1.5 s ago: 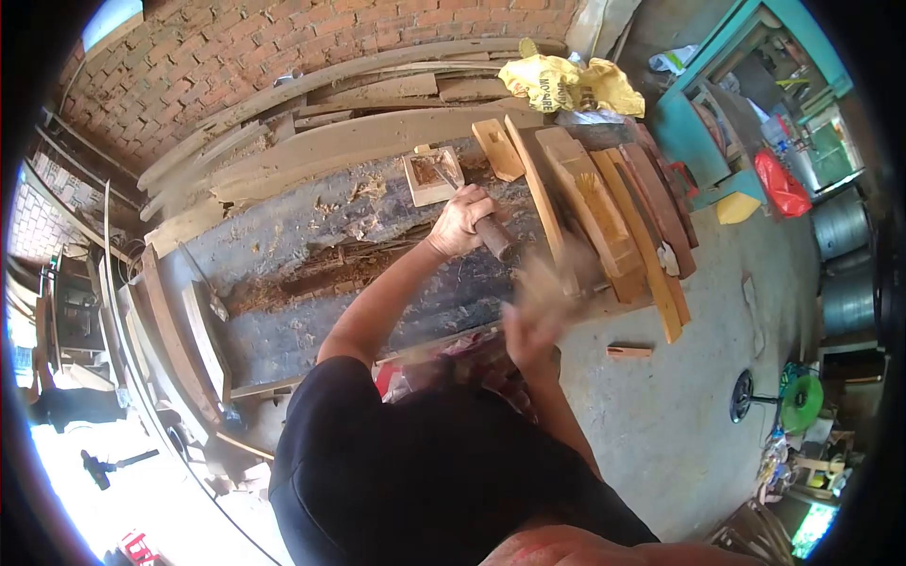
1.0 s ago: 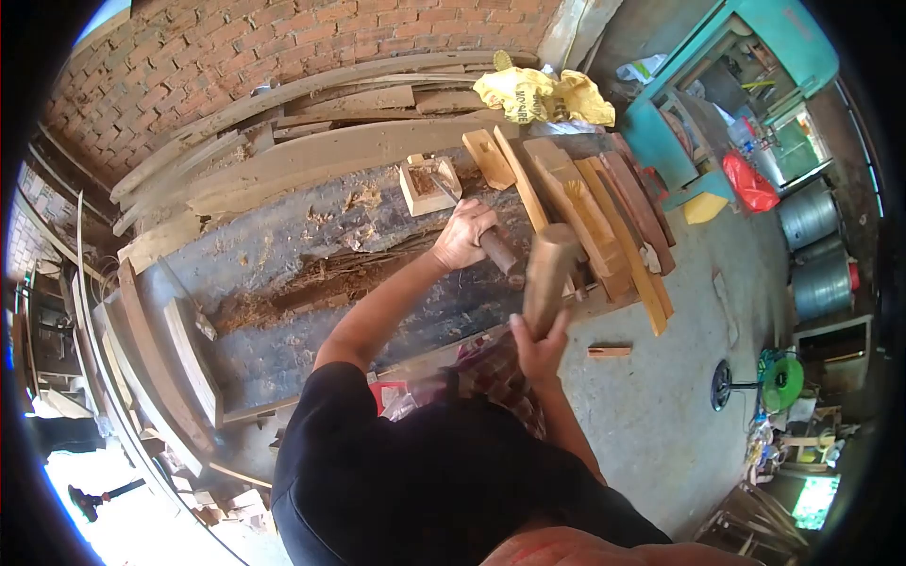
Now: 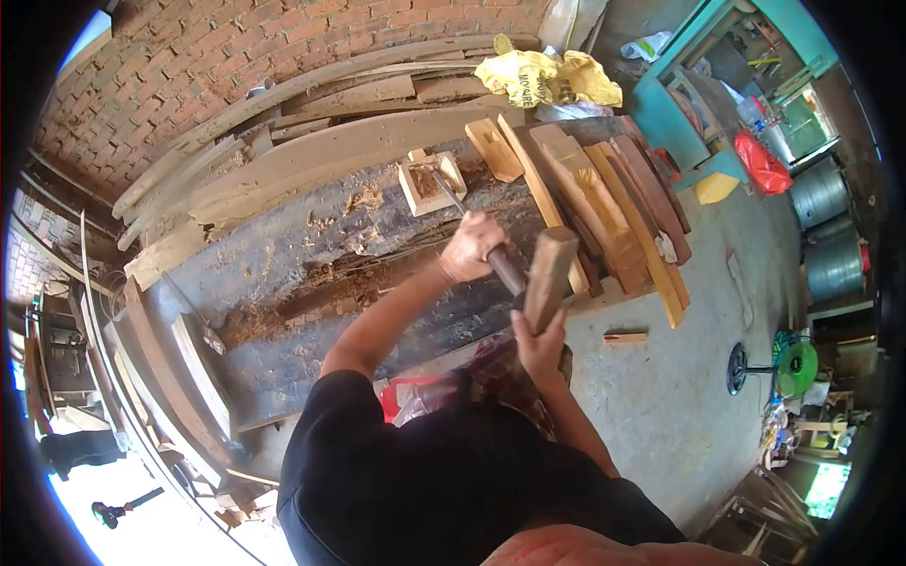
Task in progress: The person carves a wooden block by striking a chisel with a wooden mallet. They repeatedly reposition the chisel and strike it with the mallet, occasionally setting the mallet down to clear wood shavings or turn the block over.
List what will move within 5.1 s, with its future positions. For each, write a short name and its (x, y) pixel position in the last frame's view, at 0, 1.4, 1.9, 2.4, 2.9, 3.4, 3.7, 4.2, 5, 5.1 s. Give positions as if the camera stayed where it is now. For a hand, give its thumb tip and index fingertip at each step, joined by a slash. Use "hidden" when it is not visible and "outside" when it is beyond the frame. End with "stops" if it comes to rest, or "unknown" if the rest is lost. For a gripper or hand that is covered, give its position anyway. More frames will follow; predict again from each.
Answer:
chisel with dark wooden handle: (486, 243) (489, 167) (466, 211) (461, 219) (458, 207) (472, 242) (461, 210) (474, 227) stops
long wooden mallet: (545, 287) (561, 289) (564, 300) (582, 292) (601, 333) (534, 311) (609, 352) (570, 305) (637, 361) (636, 363)
left hand: (507, 253)/(503, 242) (513, 181)/(506, 160) (502, 219)/(486, 203) (494, 232)/(478, 214) (493, 214)/(473, 203) (492, 248)/(483, 238) (490, 218)/(479, 208) (500, 232)/(489, 220) stops
right hand: (528, 315)/(548, 306) (538, 320)/(560, 310) (535, 332)/(560, 318) (546, 315)/(577, 298) (518, 313)/(538, 296) (504, 314)/(534, 295) (537, 343)/(561, 318) (531, 336)/(565, 315) (558, 354)/(589, 310) (566, 349)/(618, 302)

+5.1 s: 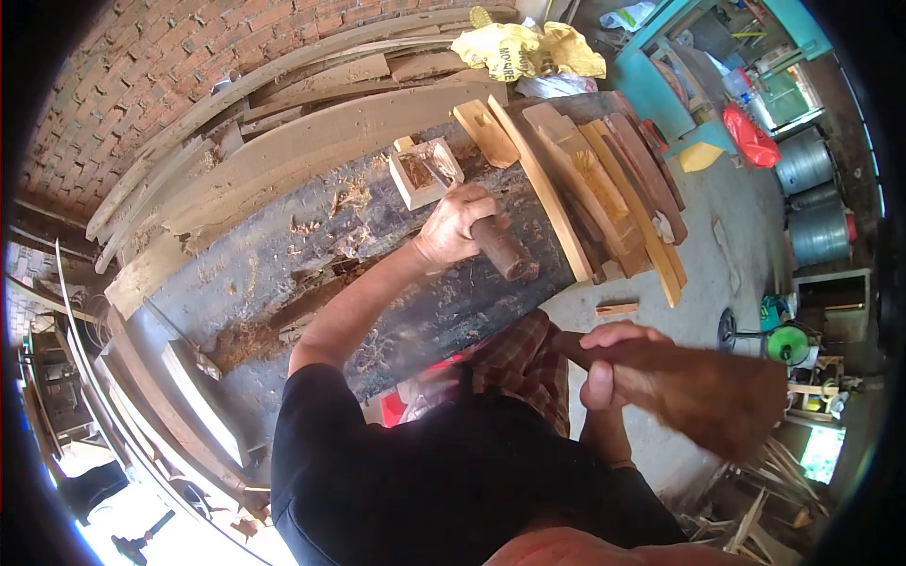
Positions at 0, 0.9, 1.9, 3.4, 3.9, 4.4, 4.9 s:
chisel with dark wooden handle: (478, 224) (477, 199) (452, 199) (512, 292) (513, 290) (504, 292) (504, 292)
long wooden mallet: (665, 382) (533, 274) (638, 325) (552, 259) stops
left hand: (503, 231)/(496, 219) (508, 210)/(494, 197) (472, 208)/(473, 192) (517, 330)/(510, 278) (509, 296)/(482, 259) stops
right hand: (595, 367)/(649, 322) (507, 312)/(526, 301) (556, 329)/(579, 299) (525, 339)/(546, 312) (516, 344)/(538, 306) (661, 453)/(670, 439) (629, 462)/(635, 448)

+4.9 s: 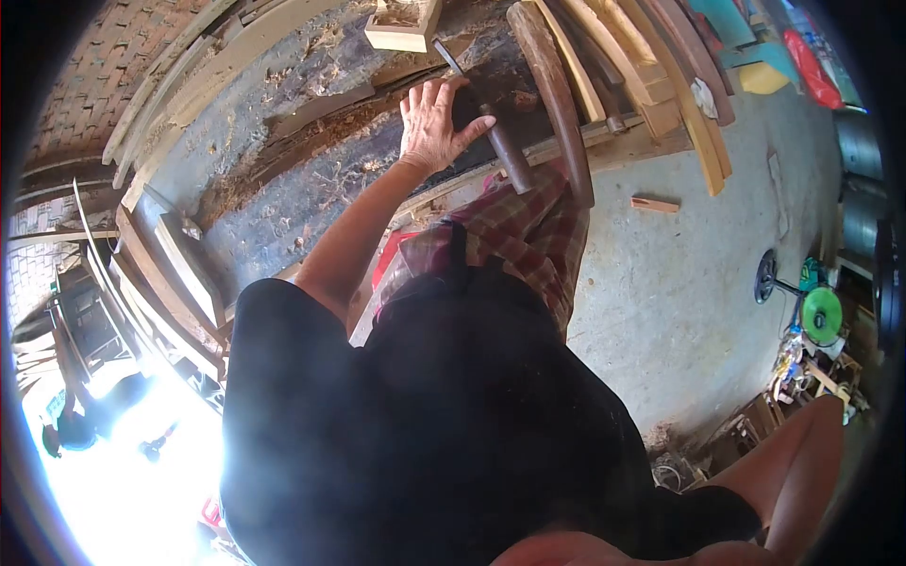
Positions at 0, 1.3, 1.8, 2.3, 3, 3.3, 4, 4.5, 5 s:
chisel with dark wooden handle: (486, 116) (486, 116) (483, 116) (484, 102) (486, 101) (486, 98) (506, 114) (609, 61) (547, 98)
small hollowed wooden block: (403, 21) (403, 21) (403, 21) (389, 6) outside outside (404, 4) stops
left hand: (493, 123)/(463, 81) (488, 115)/(458, 80) (479, 99)/(440, 68) (415, 10)/(335, 21) outside (432, 10)/outside (417, 61)/(365, 40) (478, 110)/(451, 77) (566, 111)/(590, 83)
right hand: (617, 361)/(629, 340) (631, 323)/(648, 309) (469, 176)/(481, 135) (476, 168)/(477, 129) (478, 167)/(478, 131) (479, 165)/(480, 128) (509, 182)/(510, 144) (613, 112)/(625, 75) (591, 150)/(604, 114)

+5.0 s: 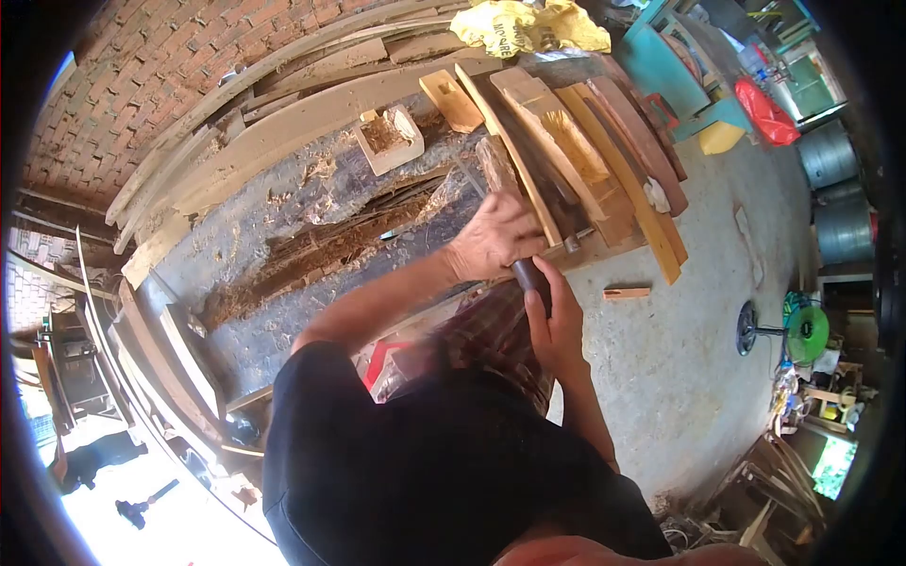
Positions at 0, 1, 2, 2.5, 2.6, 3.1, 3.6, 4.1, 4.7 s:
chisel with dark wooden handle: (507, 241) (437, 150) (424, 134) (426, 157) (429, 165) (409, 96) (429, 101) (432, 108) (438, 145)
long wooden mallet: (510, 212) (560, 217) (585, 294) (498, 233) (540, 238) (598, 261) (591, 256) (547, 170) (569, 277)
left hand: (522, 250)/(541, 227) (447, 157)/(436, 143) (435, 137)/(425, 121) (450, 153)/(429, 146) (452, 162)/(431, 153) (428, 94)/(413, 93) (430, 96)/(418, 91) (429, 100)/(419, 101) (455, 138)/(434, 137)
right hand: (541, 288)/(552, 255) (522, 293)/(534, 279) (499, 327)/(544, 295) (475, 290)/(492, 273) (480, 282)/(492, 265) (505, 285)/(579, 249) (527, 287)/(579, 253) (485, 208)/(529, 177) (519, 308)/(550, 288)

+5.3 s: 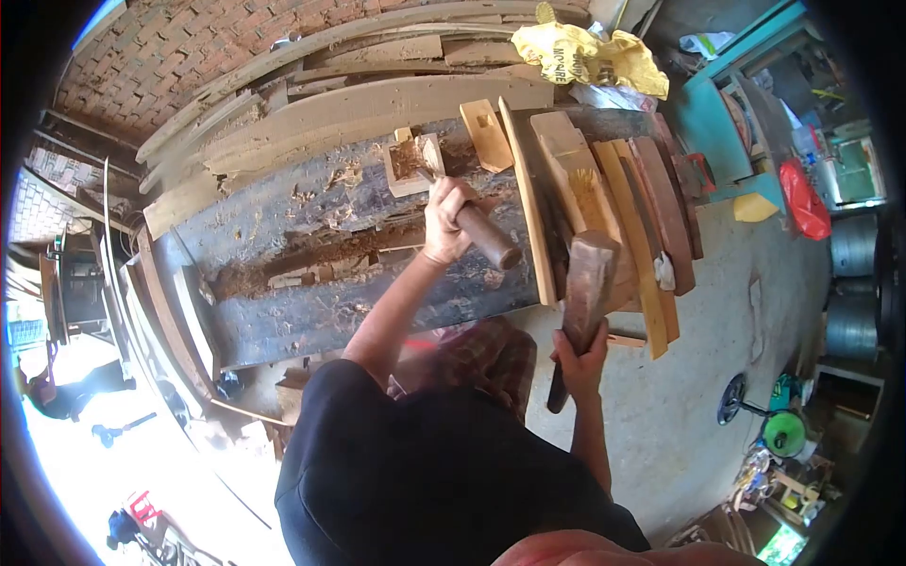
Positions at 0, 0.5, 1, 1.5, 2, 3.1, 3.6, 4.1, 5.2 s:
chisel with dark wooden handle: (463, 214) (470, 198) (440, 184) (381, 132) (385, 189) (367, 171) (383, 192) (491, 198) (395, 88)
long wooden mallet: (583, 307) (594, 302) (579, 259) (543, 265) (501, 309) (511, 296) (536, 312) (579, 315) (519, 80)
left hand: (491, 207)/(475, 201) (500, 200)/(490, 185) (473, 191)/(462, 171) (414, 117)/(396, 119) (404, 178)/(381, 171) (394, 161)/(377, 148) (410, 185)/(389, 175) (509, 207)/(514, 181) (433, 74)/(419, 70)
right hand: (559, 333)/(584, 317) (576, 333)/(594, 316) (535, 302)/(566, 275) (518, 282)/(548, 267) (487, 321)/(511, 307) (494, 315)/(517, 301) (521, 342)/(543, 318) (563, 343)/(576, 322) (505, 111)/(533, 81)

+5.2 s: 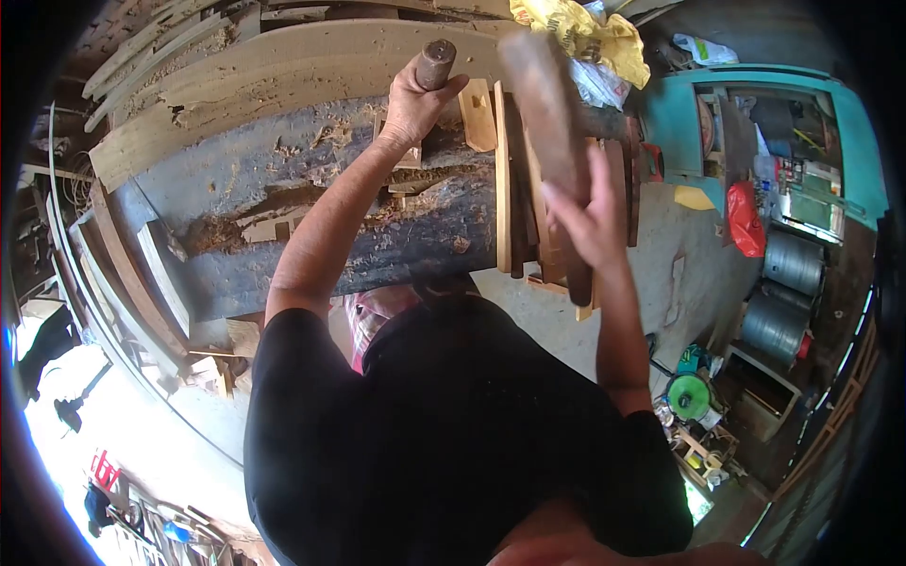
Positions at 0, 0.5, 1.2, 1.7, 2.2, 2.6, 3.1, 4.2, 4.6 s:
chisel with dark wooden handle: (423, 82) (434, 79) (408, 62) (410, 84) (410, 87) (417, 88) (397, 86) (440, 193) (455, 201)
long wooden mallet: (559, 153) (587, 104) (574, 111) (573, 123) (542, 107) (554, 105) (533, 119) (517, 231) (525, 261)
left hand: (466, 82)/(450, 68) (471, 82)/(457, 65) (447, 53)/(425, 57) (447, 69)/(428, 71) (442, 70)/(423, 71) (449, 72)/(430, 75) (430, 67)/(409, 69) (468, 188)/(454, 179) (481, 202)/(473, 190)
right hand: (544, 186)/(566, 148) (547, 106)/(565, 74) (540, 111)/(555, 90) (555, 132)/(560, 102) (524, 125)/(533, 93) (536, 119)/(543, 83) (510, 123)/(523, 102) (505, 275)/(531, 245) (495, 294)/(519, 276)

